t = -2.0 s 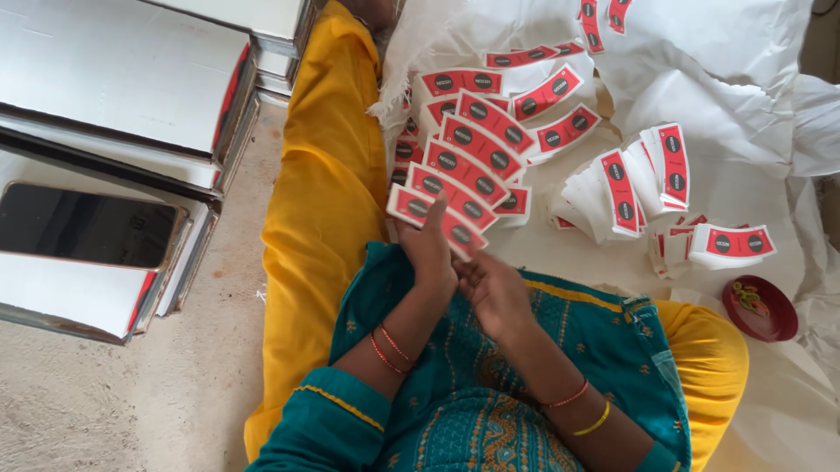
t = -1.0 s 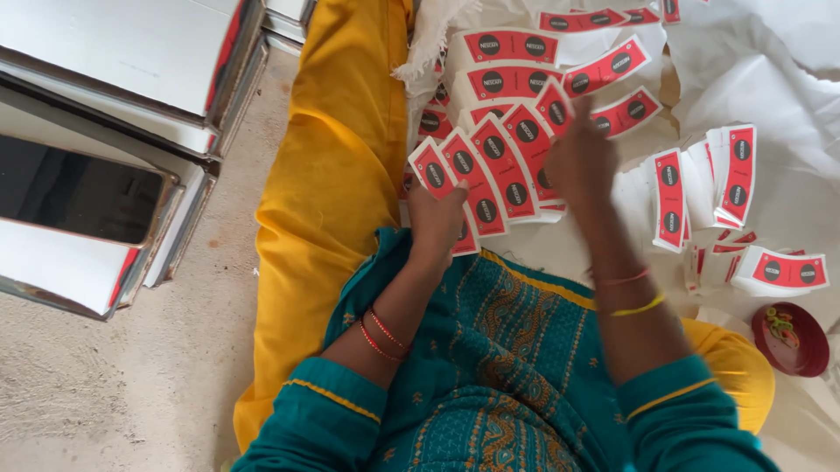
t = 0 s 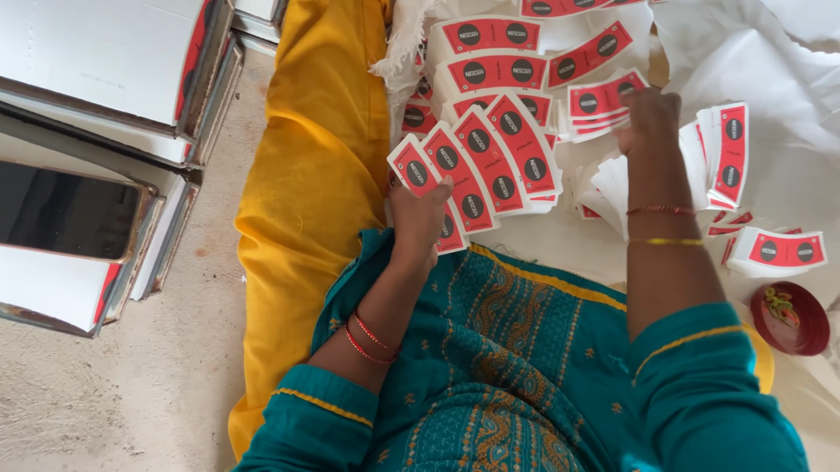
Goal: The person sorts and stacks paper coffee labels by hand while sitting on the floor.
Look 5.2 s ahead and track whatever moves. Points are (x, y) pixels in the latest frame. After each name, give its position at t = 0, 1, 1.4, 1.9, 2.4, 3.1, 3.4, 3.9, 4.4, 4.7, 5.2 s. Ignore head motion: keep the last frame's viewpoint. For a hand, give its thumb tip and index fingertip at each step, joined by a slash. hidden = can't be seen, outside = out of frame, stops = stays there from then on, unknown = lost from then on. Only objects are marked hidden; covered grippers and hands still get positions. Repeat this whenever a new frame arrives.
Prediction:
fanned bunch of red coffee labels: (475, 170) (470, 174) (475, 172) (481, 170) (479, 168) (490, 173) (480, 159) (509, 215) (530, 202) (533, 186) (541, 222)
small stack of red coffee labels: hidden hidden (555, 151) (566, 136) (651, 83) (615, 107) stops
left hand: (447, 180)/(441, 169) (461, 181)/(455, 171) (463, 177)/(456, 169) (464, 176)/(457, 170) (462, 173)/(458, 164) (475, 178)/(467, 167) (485, 171)/(461, 149) (505, 193)/(494, 172) (520, 212)/(515, 182) (518, 202)/(519, 169) (520, 202)/(517, 184)
right hand: (628, 92)/(639, 91) (508, 142)/(512, 114) (553, 117)/(548, 120) (562, 108)/(562, 109) (687, 70)/(680, 66) (548, 145)/(543, 137) (496, 163)/(521, 147) (554, 171)/(544, 165) (552, 201)/(560, 185) (556, 189)/(566, 175) (599, 180)/(594, 178)

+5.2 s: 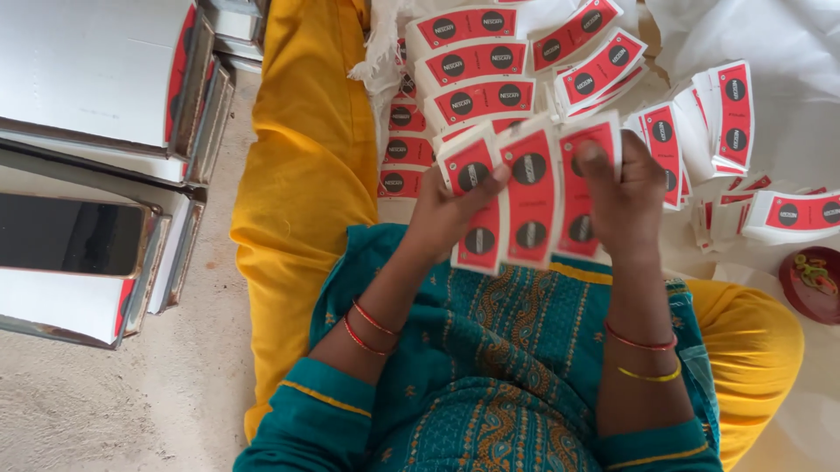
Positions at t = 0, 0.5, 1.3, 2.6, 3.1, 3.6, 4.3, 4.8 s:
fanned bunch of red coffee labels: (530, 194) (531, 200) (510, 185) (512, 219) (546, 216) (497, 182) (624, 41) (621, 46)
left hand: (504, 176)/(503, 159) (502, 173)/(506, 156) (478, 155)/(476, 147) (476, 156)/(513, 177) (470, 155)/(486, 161) (471, 138)/(459, 120) (421, 115)/(430, 118) (420, 119)/(426, 123)
right hand: (583, 144)/(581, 144) (599, 143)/(571, 146) (653, 154)/(635, 148) (549, 175)/(530, 157) (623, 175)/(625, 162) (509, 183)/(505, 175) (622, 50)/(637, 53) (560, 151)/(565, 157)

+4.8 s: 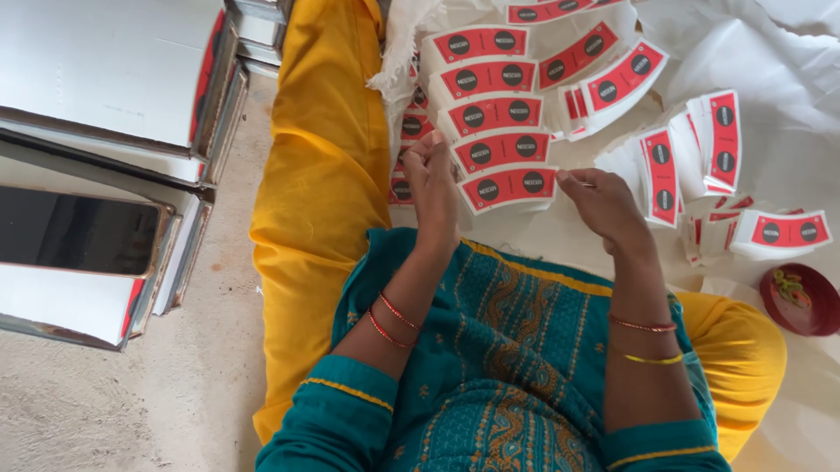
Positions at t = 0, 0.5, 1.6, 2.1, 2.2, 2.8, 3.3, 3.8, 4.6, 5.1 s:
fanned bunch of red coffee labels: (496, 115) (485, 120) (455, 155) (454, 157) (456, 158) (448, 170) (450, 179) (475, 174) (466, 175) (458, 176)
small stack of red coffee labels: hidden hidden hidden (521, 117) (514, 112) (513, 138) (673, 165) (626, 235) (599, 244) (593, 250)
left hand: (434, 137)/(438, 140) (429, 138)/(436, 144) (419, 173)/(405, 158) (422, 172)/(413, 164) (425, 169)/(417, 161) (420, 172)/(419, 169) (411, 180)/(404, 173) (424, 180)/(412, 171) stops
right hand: (563, 173)/(565, 178) (552, 158)/(554, 177) (520, 117)/(534, 102) (504, 116)/(528, 93) (500, 119)/(524, 88) (477, 142)/(493, 103) (634, 138)/(635, 126) (585, 235)/(580, 210) (565, 243)/(555, 223) (624, 271)/(621, 246)

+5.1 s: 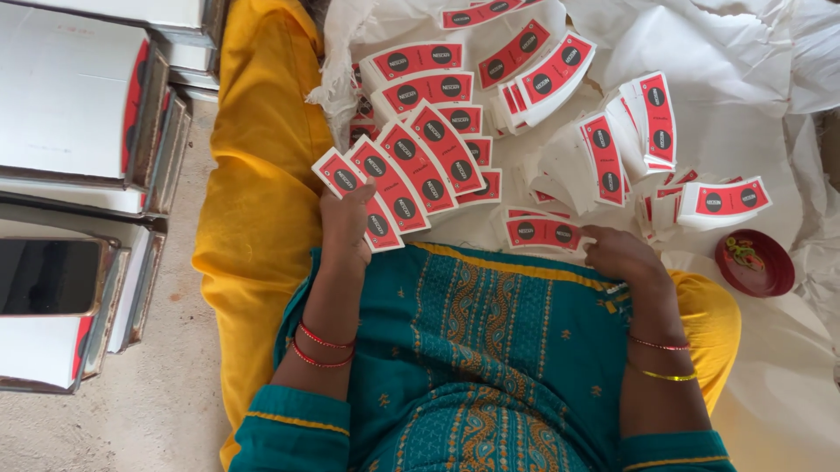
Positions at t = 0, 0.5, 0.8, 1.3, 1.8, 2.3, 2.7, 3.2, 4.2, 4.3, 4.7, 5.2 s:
fanned bunch of red coffee labels: (400, 173) (405, 171) (405, 173) (406, 170) (406, 173) (416, 173) (413, 171) (412, 177) (383, 164) (387, 158) (411, 171) (454, 151)
small stack of red coffee labels: hidden hidden hidden hidden hidden (468, 137) (480, 145) (470, 139) (617, 142) (561, 201) (547, 233) (547, 233)
left hand: (370, 179)/(358, 172) (374, 178)/(361, 172) (374, 178)/(363, 172) (375, 180)/(359, 170) (389, 175)/(383, 165) (392, 181)/(385, 173) (393, 177)/(375, 161) (402, 181)/(380, 165) (372, 165)/(359, 154) (378, 161)/(365, 150) (402, 172)/(383, 153) (440, 169)/(429, 140)
right hand: (583, 248)/(578, 224) (564, 226)/(553, 200) (555, 222)/(548, 194) (471, 147)/(478, 141) (439, 141)/(451, 126) (442, 125)/(450, 121) (457, 118)/(464, 122) (456, 130)/(472, 132) (613, 153)/(599, 145) (561, 199)/(546, 188) (517, 192)/(519, 169) (471, 160)/(475, 142)

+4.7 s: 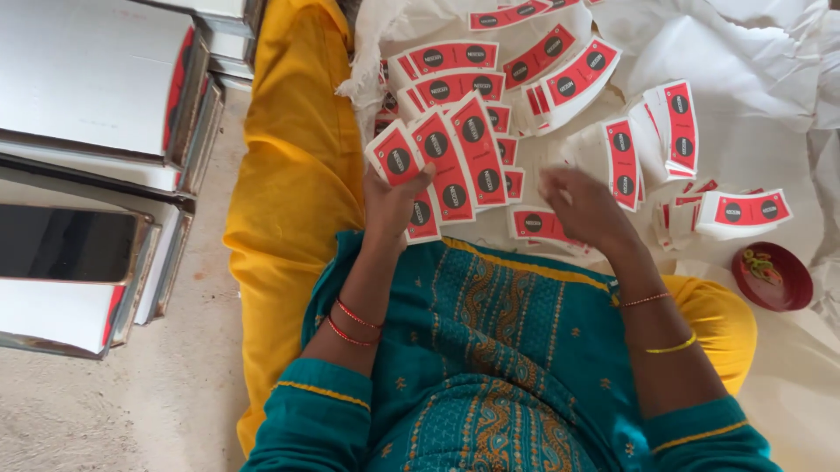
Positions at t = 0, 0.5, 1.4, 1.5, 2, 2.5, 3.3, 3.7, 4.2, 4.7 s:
fanned bunch of red coffee labels: (441, 165) (483, 148) (495, 210) (496, 214) (505, 230) (516, 233) (515, 234) (490, 214) (502, 214) (497, 226)
left hand: (433, 166)/(415, 147) (469, 165)/(460, 137) (469, 180)/(471, 170) (471, 183)/(468, 178) (499, 201)/(489, 183) (497, 199)/(487, 174) (500, 195)/(489, 180) (479, 192)/(470, 176) (489, 194)/(479, 176) (483, 189)/(482, 174)
right hand: (542, 193)/(545, 170) (499, 158)/(504, 140) (546, 169)/(524, 167) (540, 176)/(528, 172) (552, 188)/(531, 177) (575, 177)/(550, 177) (565, 176)/(544, 178) (540, 178)/(531, 187) (558, 173)/(545, 187) (554, 174)/(520, 184)

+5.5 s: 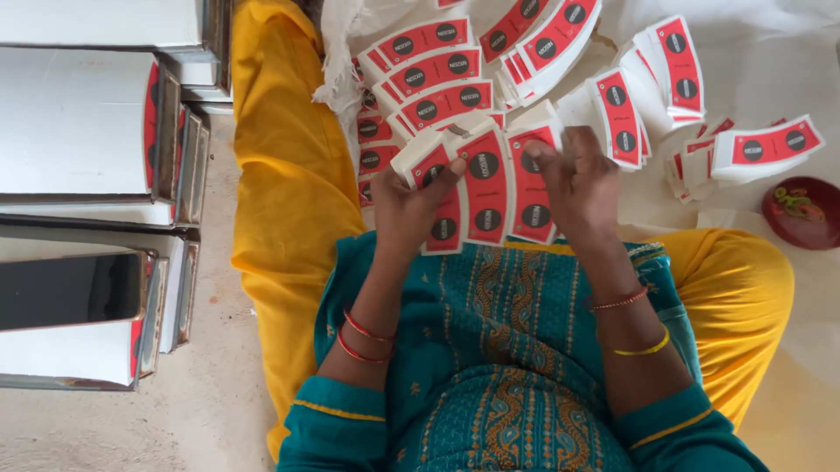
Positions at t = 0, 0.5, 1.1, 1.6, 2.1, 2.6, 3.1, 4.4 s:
fanned bunch of red coffee labels: (483, 186) (408, 163) (459, 141) (500, 152) (479, 191) (480, 180) (486, 194) (506, 177)
small stack of red coffee labels: (533, 181) (573, 196) (579, 216) (579, 216) (579, 216) (579, 216) (579, 216) hidden
left hand: (459, 167)/(452, 150) (402, 137)/(394, 126) (458, 147)/(451, 127) (499, 157)/(475, 117) (442, 130)/(464, 136) (457, 135)/(455, 136) (443, 127)/(467, 133) (421, 134)/(446, 137)
right hand: (547, 148)/(560, 151) (552, 175)/(549, 163) (507, 174)/(510, 114) (497, 159)/(516, 134) (502, 134)/(475, 145) (508, 139)/(501, 152) (515, 140)/(491, 154) (568, 116)/(547, 136)

